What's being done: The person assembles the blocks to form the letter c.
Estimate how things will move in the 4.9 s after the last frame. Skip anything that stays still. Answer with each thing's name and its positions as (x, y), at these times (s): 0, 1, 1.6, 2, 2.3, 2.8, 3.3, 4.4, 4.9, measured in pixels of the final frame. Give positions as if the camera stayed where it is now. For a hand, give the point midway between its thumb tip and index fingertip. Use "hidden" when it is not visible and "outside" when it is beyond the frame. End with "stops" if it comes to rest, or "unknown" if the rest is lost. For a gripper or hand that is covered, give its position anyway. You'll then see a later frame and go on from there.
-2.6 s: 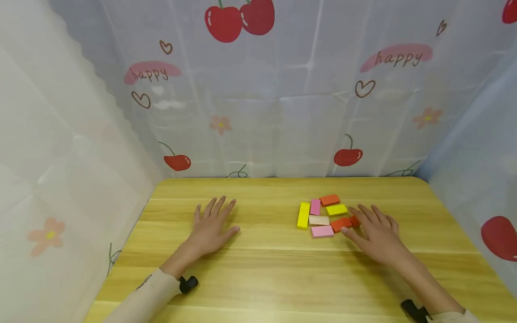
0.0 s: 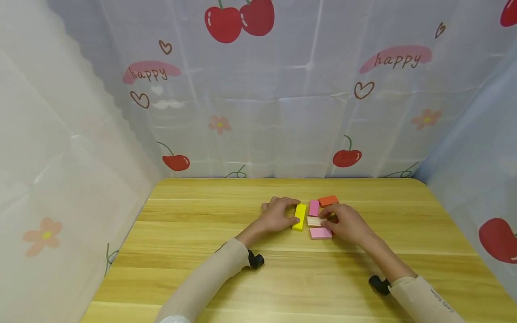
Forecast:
long yellow block: (300, 216) (274, 221) (259, 225) (255, 227) (251, 228) (249, 229) stops
plain wood block: (317, 221) (299, 224) (288, 222) (285, 219) (280, 217) (275, 214) (269, 211) (257, 209) (254, 209)
left hand: (302, 210) (276, 215) (261, 219) (257, 220) (254, 221) (252, 223) stops
right hand: (322, 221) (306, 222) (295, 220) (291, 216) (287, 213) (280, 209) (274, 206) (262, 204) (260, 204)

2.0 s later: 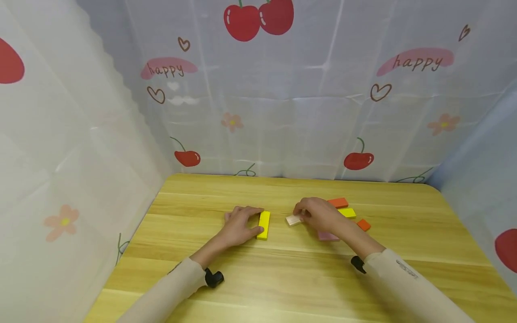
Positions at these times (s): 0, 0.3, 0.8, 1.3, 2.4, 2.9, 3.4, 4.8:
plain wood block: (294, 219) (289, 217) (284, 213) (279, 210) (266, 208) stops
right hand: (300, 216) (296, 213) (290, 209) (283, 206) (272, 203) (270, 203) (268, 203) (281, 199)

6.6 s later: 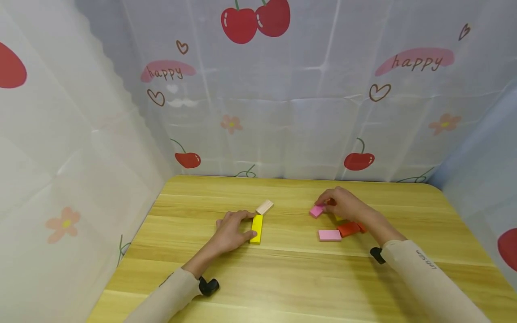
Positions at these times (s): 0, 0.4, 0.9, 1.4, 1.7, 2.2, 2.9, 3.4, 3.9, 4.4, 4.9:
bright pink block: (317, 210) (316, 208) (312, 206) (306, 203) (303, 201) (298, 201) (292, 200) (287, 199) (284, 199) (282, 199) (280, 199)
right hand: (322, 207) (320, 205) (317, 203) (312, 200) (308, 199) (304, 198) (297, 197) (293, 197) (290, 198) (287, 198) (286, 198)

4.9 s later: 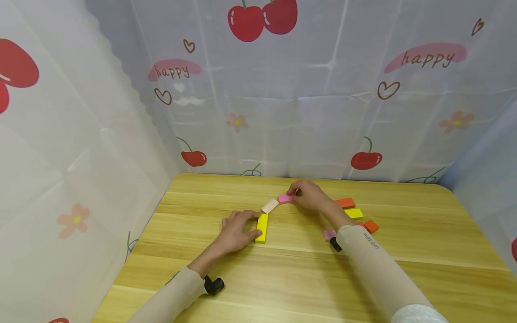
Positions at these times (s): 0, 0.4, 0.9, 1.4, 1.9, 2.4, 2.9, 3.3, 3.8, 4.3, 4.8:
orange block: hidden hidden hidden hidden (343, 204) (344, 204) (343, 203) (340, 202) (336, 202) (330, 202) (324, 201)
right hand: (291, 197) (290, 197) (290, 196) (311, 197) (347, 201) (352, 202) (350, 202) (347, 202) (342, 203) (337, 202) (331, 202)

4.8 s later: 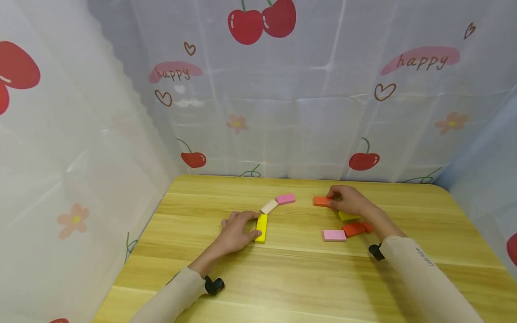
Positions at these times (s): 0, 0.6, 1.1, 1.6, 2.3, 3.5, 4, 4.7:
orange block: (322, 201) (317, 200) (312, 199) (308, 199) (304, 198) stops
right hand: (330, 202) (324, 201) (319, 200) (316, 199) (312, 199) (313, 198) (331, 206) (341, 232)

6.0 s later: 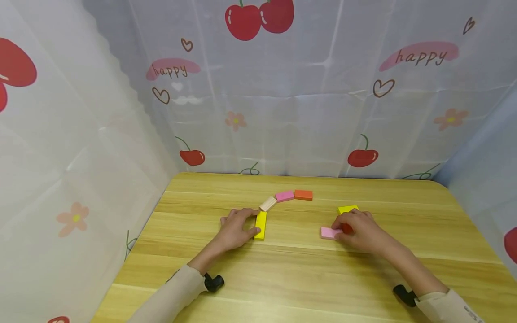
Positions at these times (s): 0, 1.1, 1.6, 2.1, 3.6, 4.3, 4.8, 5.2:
light pink block: (331, 232) (321, 240) (315, 243) (310, 247) (287, 254) (278, 255) (272, 254) (267, 252)
right hand: (336, 235) (327, 243) (322, 247) (316, 250) (293, 257) (282, 258) (275, 257) (272, 255)

